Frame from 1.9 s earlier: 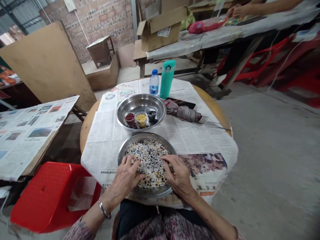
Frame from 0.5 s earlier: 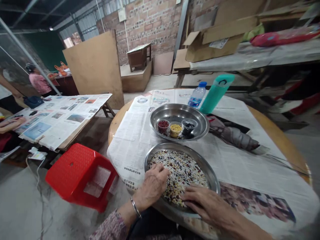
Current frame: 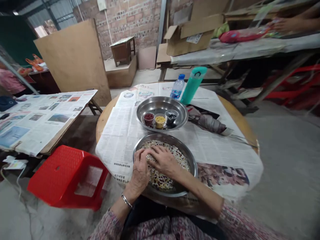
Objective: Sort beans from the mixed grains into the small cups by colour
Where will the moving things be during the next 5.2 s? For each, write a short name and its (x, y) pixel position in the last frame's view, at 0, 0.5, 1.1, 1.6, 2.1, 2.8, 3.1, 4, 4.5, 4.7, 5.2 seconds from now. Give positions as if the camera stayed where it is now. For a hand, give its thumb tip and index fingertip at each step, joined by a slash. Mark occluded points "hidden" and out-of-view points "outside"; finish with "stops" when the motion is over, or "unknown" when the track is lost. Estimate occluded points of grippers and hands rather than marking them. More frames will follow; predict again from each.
black bean: hidden hidden hidden hidden (176, 128) (172, 116) hidden hidden hidden hidden hidden
left hand: (143, 162)/(151, 152) (145, 163)/(155, 156) (150, 163)/(155, 159) (156, 166)/(157, 166) (153, 162)/(156, 165) (154, 165)/(156, 167) (155, 164)/(156, 166) (152, 165)/(158, 163) (159, 153)/(164, 151) (159, 164)/(164, 164) (151, 171)/(155, 169)
right hand: (150, 160)/(147, 152) (170, 167)/(167, 168) (161, 155)/(157, 152) (171, 159)/(166, 157) (176, 129)/(174, 131) (173, 116)/(173, 117) (169, 125)/(169, 128) (166, 163)/(160, 163) (169, 163)/(165, 154) (169, 168)/(162, 164) (165, 161)/(162, 161)

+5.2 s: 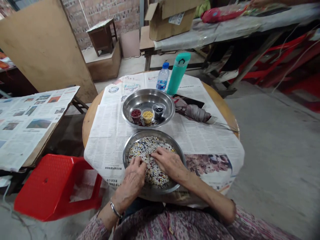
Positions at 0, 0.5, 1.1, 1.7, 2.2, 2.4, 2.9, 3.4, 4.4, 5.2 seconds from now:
left hand: (143, 171)/(147, 169) (146, 164)/(154, 158) (155, 163)/(158, 161) (152, 176)/(150, 165) (146, 158)/(149, 155) (159, 168)/(158, 157) (146, 173)/(148, 173) (141, 159)/(145, 158) (146, 171)/(150, 171) (138, 134)/(141, 134)
right hand: (155, 159)/(152, 159) (158, 164)/(151, 165) (167, 161)/(160, 161) (158, 154)/(154, 152) (165, 168)/(163, 167) (167, 164)/(162, 164) (165, 159)/(162, 158) (165, 160)/(162, 159) (166, 164)/(161, 166) (164, 162)/(160, 161)

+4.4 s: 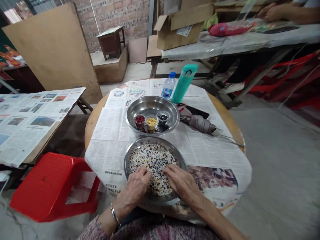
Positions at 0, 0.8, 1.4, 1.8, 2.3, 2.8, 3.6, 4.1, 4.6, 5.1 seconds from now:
red bean: hidden (143, 138) (142, 117) (143, 117) hidden hidden hidden hidden hidden hidden
left hand: (147, 179)/(152, 180) (142, 140)/(144, 141) (140, 119)/(142, 122) (140, 118)/(142, 120) (141, 149)/(144, 151) (154, 181)/(159, 182) (158, 161)/(161, 161) (158, 188)/(159, 182) (142, 170)/(143, 165) (155, 174)/(160, 173)
right hand: (168, 174)/(163, 175) (167, 171)/(163, 170) (169, 170)/(163, 169) (168, 170)/(164, 169) (168, 171)/(163, 169) (168, 171)/(163, 170) (172, 170)/(166, 167) (165, 180)/(160, 169) (157, 159)/(150, 158) (165, 171)/(158, 170)

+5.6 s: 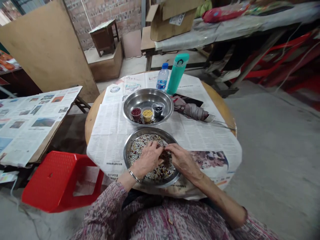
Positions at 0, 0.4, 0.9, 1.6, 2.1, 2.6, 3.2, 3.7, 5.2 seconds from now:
left hand: (163, 158)/(162, 150) (147, 164)/(148, 165) (136, 161)/(142, 153) (139, 160)/(144, 156) (137, 161)/(143, 155) (135, 161)/(142, 152) (136, 160)/(142, 153) (138, 159)/(143, 157) (138, 167)/(142, 164)
right hand: (172, 152)/(162, 150) (173, 171)/(166, 177) (147, 147)/(145, 141) (158, 144)/(153, 141) (146, 175)/(145, 176) (158, 150)/(156, 149) (151, 162)/(143, 161) (166, 163)/(158, 161) (147, 113)/(145, 113)

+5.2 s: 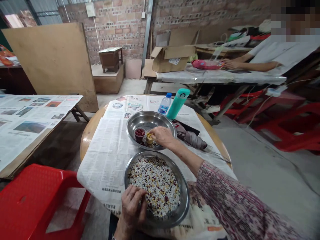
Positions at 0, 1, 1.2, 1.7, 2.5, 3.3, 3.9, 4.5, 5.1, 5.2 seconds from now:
left hand: (142, 197)/(148, 195) (142, 197)/(147, 195) (142, 197)/(147, 195) (143, 196)/(146, 195) (142, 192)/(147, 188) (161, 189)/(157, 164) (159, 208)/(162, 208) (148, 172)/(155, 175) (160, 185)/(167, 185) (160, 179)/(162, 171)
right hand: (152, 135)/(149, 134) (149, 135)/(148, 136) (150, 134)/(148, 135) (150, 198)/(145, 201) (161, 187)/(155, 185) (177, 180)/(167, 173) (177, 180)/(169, 175) stops

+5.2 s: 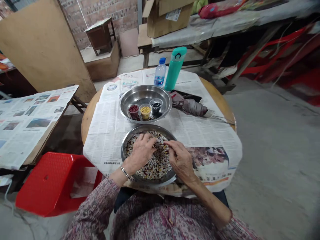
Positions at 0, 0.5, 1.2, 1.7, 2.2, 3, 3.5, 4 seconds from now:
left hand: (155, 149)/(156, 142) (162, 167)/(165, 168) (139, 157)/(145, 155) (134, 160)/(137, 159) (134, 159)/(136, 156) stops
right hand: (172, 148)/(163, 143) (172, 147)/(165, 142) (162, 156)/(158, 155) (147, 145)/(145, 139) (153, 153)/(145, 154) (138, 157)/(132, 153) (148, 143)/(145, 139) (159, 167)/(156, 171)

